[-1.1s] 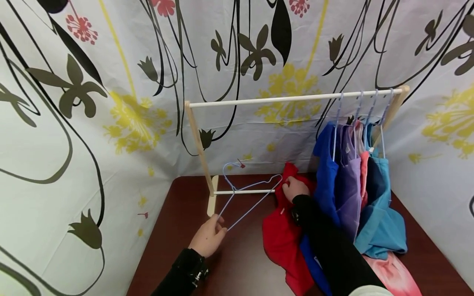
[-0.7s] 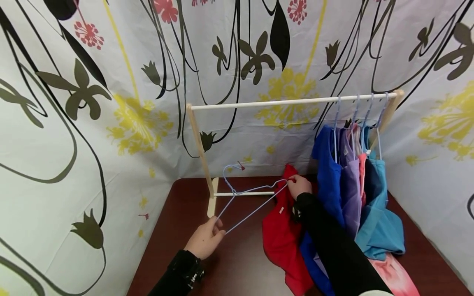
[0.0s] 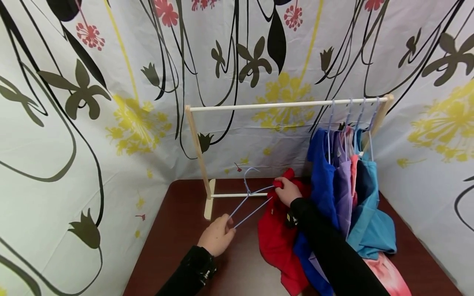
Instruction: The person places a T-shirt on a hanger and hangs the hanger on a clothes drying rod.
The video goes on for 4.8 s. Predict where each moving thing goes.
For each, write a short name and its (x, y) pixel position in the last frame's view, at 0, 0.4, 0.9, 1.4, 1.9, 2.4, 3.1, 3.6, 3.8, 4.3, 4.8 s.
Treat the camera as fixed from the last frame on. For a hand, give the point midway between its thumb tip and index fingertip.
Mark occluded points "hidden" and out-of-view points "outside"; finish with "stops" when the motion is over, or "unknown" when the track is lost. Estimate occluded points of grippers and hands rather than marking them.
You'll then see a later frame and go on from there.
light blue plastic hanger: (254, 200) (259, 199) (260, 199) (262, 197) (269, 196) (280, 190) (283, 190) (288, 186) (288, 186) (285, 188) (277, 192)
red T-shirt: (279, 234) (278, 235) (277, 236) (277, 236) (279, 238) (278, 237) (277, 237) (273, 236) (271, 235) (263, 233) (264, 234)
left hand: (236, 228) (242, 227) (247, 227) (251, 223) (258, 225) (250, 228) (255, 225) (241, 226) (236, 226) (239, 216) (263, 204)
right hand: (280, 184) (274, 186) (271, 184) (265, 186) (268, 190) (280, 183) (284, 180) (292, 177) (292, 177) (285, 181) (276, 189)

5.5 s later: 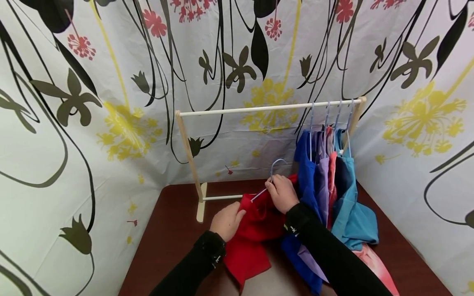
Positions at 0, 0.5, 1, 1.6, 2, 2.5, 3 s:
light blue plastic hanger: (269, 188) (263, 187) (253, 184) (249, 170) (266, 163) (283, 139) (299, 136)
red T-shirt: (253, 229) (253, 227) (248, 221) (251, 212) (264, 207) (278, 204) (293, 203)
left hand: (246, 213) (238, 214) (227, 211) (230, 203) (253, 199) (282, 177) (301, 170)
right hand: (269, 183) (282, 180) (298, 171) (288, 167) (272, 159) (284, 140) (300, 135)

